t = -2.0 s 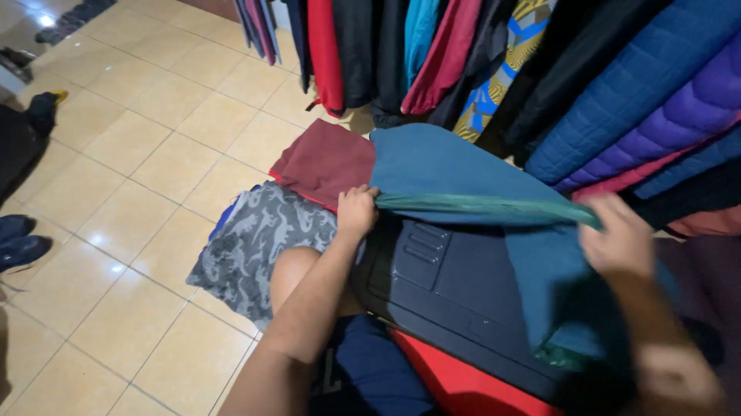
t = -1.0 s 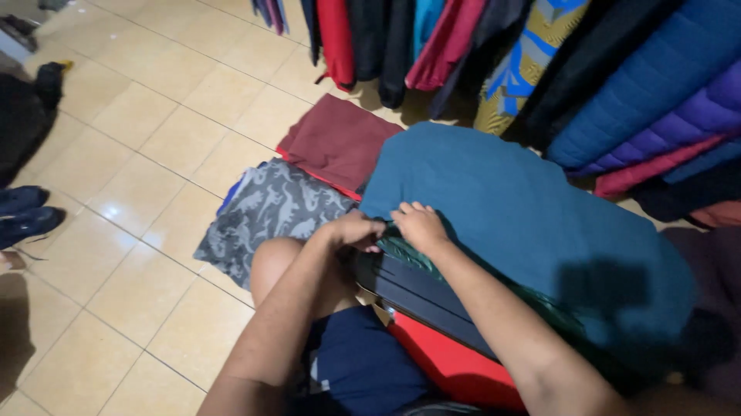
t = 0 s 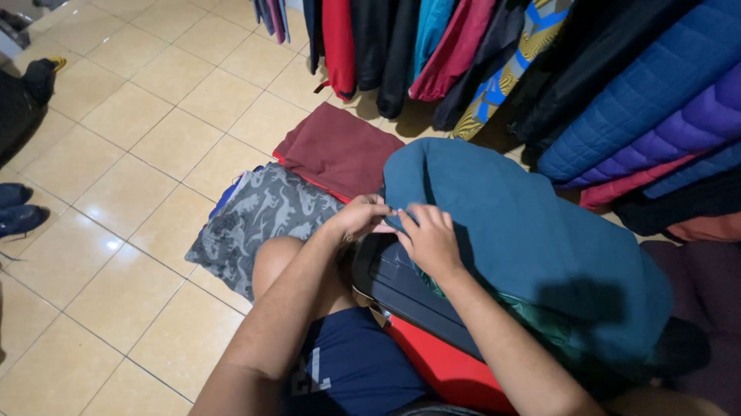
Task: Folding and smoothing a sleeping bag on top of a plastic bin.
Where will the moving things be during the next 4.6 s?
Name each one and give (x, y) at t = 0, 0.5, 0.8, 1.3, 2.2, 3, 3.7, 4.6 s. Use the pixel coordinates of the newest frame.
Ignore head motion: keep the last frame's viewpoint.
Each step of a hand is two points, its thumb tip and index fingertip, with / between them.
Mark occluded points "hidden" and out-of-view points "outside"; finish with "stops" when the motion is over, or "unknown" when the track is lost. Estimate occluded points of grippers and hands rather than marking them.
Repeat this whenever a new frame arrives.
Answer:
teal sleeping bag with shiny green shell: (519, 240) (538, 249) (526, 247) (532, 251) (541, 259) (525, 254) (520, 268) (495, 227)
left hand: (397, 212)/(388, 210) (406, 229)/(406, 207) (414, 205)/(409, 191) (365, 182)/(351, 162) (371, 199)/(361, 188) (345, 194)/(350, 180) (388, 215)/(381, 215) (220, 100)/(225, 111)
right hand: (399, 236)/(402, 208) (509, 276)/(508, 260) (576, 325)/(574, 307) (711, 376)/(708, 357) (627, 335)/(664, 329) (612, 353)/(631, 341) (483, 344)/(483, 326) (493, 306)/(500, 281)

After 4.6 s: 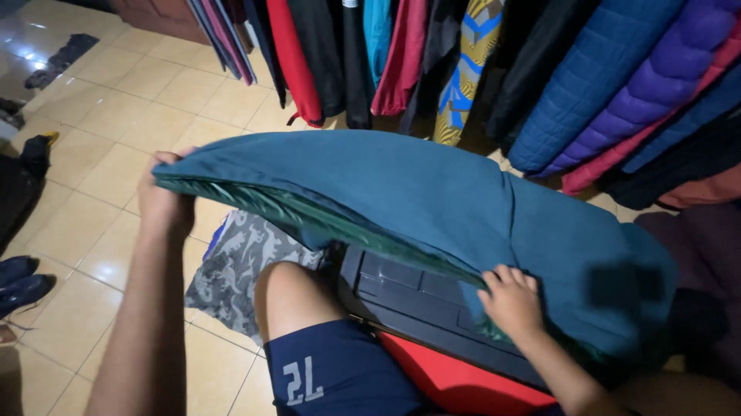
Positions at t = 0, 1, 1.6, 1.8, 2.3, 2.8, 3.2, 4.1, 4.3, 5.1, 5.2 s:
teal sleeping bag with shiny green shell: (457, 220) (446, 231) (441, 225) (425, 222) (462, 257) (501, 241) (506, 269) (530, 270) (532, 268) (542, 278) (548, 283)
left hand: (182, 155)/(188, 163) (216, 240)/(216, 228) (190, 229)/(196, 218) (145, 203)/(150, 183) (262, 102)/(269, 81) (523, 351)/(558, 359) (427, 329)/(443, 291) (393, 279)/(394, 258) (388, 264)/(392, 246) (395, 268)/(389, 255) (405, 270)/(391, 260)
right hand: (480, 297)/(482, 271) (525, 312)/(516, 290) (567, 316)/(554, 293) (615, 334)/(612, 314) (549, 382)/(532, 357) (545, 373)/(536, 353) (555, 326)/(570, 325) (687, 332)/(687, 329) (687, 332)/(685, 329) (690, 329)/(699, 318) (697, 331)/(698, 318)

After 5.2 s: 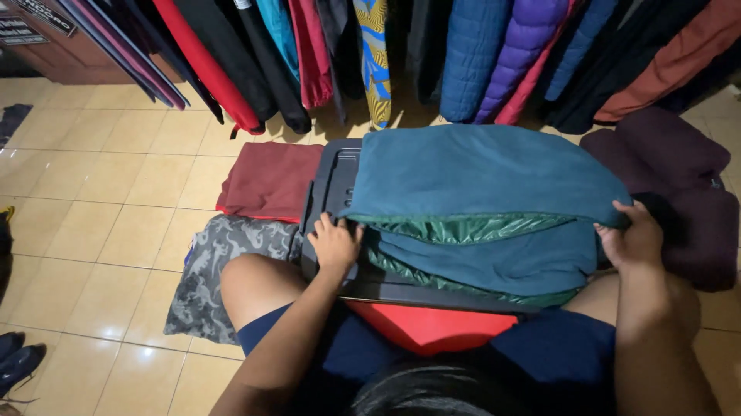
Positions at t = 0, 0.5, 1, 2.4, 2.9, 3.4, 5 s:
teal sleeping bag with shiny green shell: (480, 206) (472, 204) (461, 197) (465, 200) (428, 183) (402, 191) (404, 207)
left hand: (355, 229)/(341, 224) (361, 228)/(361, 224) (324, 227)/(326, 223) (350, 247)/(338, 221) (238, 180)/(233, 169) (179, 209)/(171, 196) (213, 239)/(208, 239)
right hand: (612, 211)/(613, 201) (622, 211)/(620, 205) (611, 208)/(611, 198) (597, 229)/(607, 225) (539, 228)/(542, 221) (497, 275)/(498, 242) (604, 251)/(614, 248)

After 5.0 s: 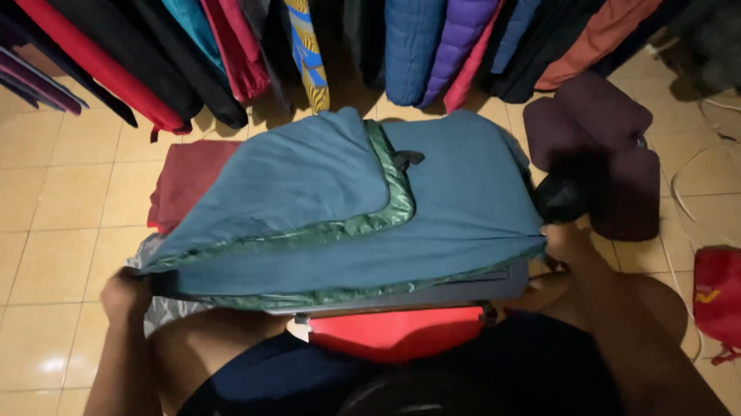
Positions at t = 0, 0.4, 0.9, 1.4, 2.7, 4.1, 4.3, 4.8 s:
teal sleeping bag with shiny green shell: (359, 210) (377, 211) (380, 213) (398, 203) (398, 197) (414, 194) (416, 193) (413, 207)
left hand: (144, 275)/(139, 275) (262, 242)/(248, 212) (373, 206)/(367, 190) (533, 185)/(535, 161) (313, 255)/(291, 234) (275, 242)/(233, 222) (270, 245)/(252, 229) (224, 245)/(222, 236)
right hand: (557, 230)/(566, 226) (521, 250)/(531, 242) (533, 247)/(545, 240) (517, 250)/(532, 242) (550, 82)/(545, 72) (577, 213)/(580, 195) (586, 219)/(589, 196) (596, 202)/(602, 194)

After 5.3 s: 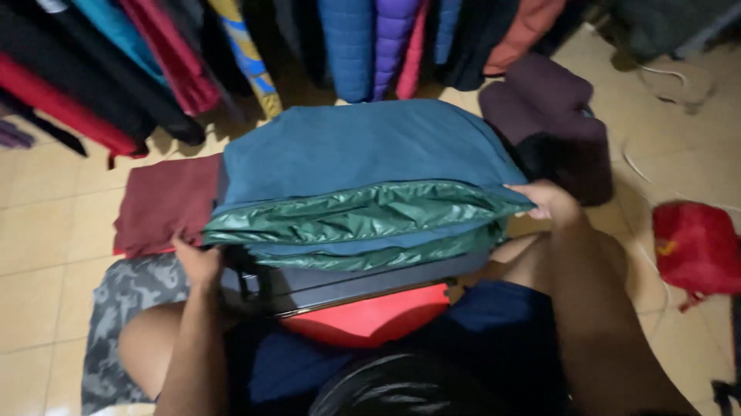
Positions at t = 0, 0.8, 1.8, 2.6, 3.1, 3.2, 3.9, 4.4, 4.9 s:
teal sleeping bag with shiny green shell: (365, 183) (342, 200) (329, 199) (334, 190) (348, 198) (346, 199) (363, 198) stops
left hand: (228, 243)/(192, 229) (150, 259)/(142, 259) (126, 258)/(120, 268) (139, 268)/(132, 279) (383, 251)/(377, 226) (404, 253)/(396, 224) (520, 188)/(518, 178) (486, 236)/(501, 222) (457, 236)/(451, 226)
right hand: (505, 187)/(517, 195) (489, 196)/(487, 206) (526, 276)/(519, 279) (513, 220)/(524, 196) (502, 228)/(498, 222) (502, 230)/(498, 223) (497, 237)/(499, 211) (514, 204)/(516, 211) (523, 199)/(522, 206)

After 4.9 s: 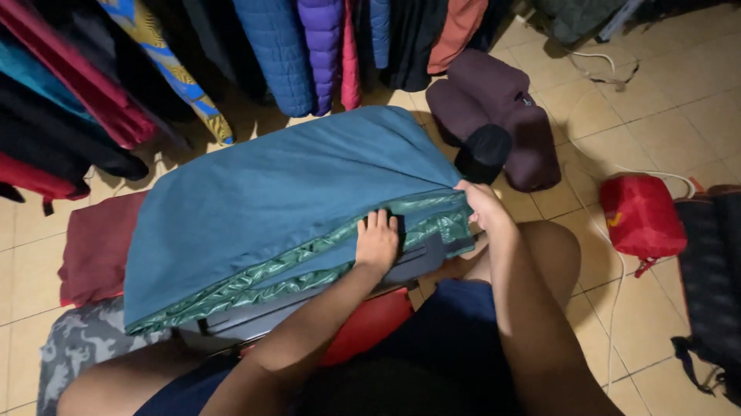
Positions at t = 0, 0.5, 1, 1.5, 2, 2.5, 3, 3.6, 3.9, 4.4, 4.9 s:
teal sleeping bag with shiny green shell: (295, 208) (294, 208) (293, 204) (306, 193) (288, 204) (292, 205) (299, 197) (300, 187) (289, 169) (262, 156) (301, 199)
left hand: (399, 231)/(392, 222) (411, 254)/(407, 228) (363, 258)/(371, 249) (221, 287)/(221, 266) (233, 282)/(236, 268) (210, 279)/(212, 268) (189, 284)/(191, 278) (166, 282)/(158, 264) (97, 199)/(100, 192) (73, 255)/(73, 238) (192, 299)/(193, 288)
right hand: (458, 185)/(459, 191) (452, 187)/(459, 193) (444, 198)/(454, 196) (464, 184)/(468, 186) (393, 256)/(372, 216) (400, 227)/(390, 218) (415, 262)/(403, 233) (431, 203)/(422, 191) (430, 123)/(426, 113) (436, 137)/(428, 133) (436, 217)/(428, 205)

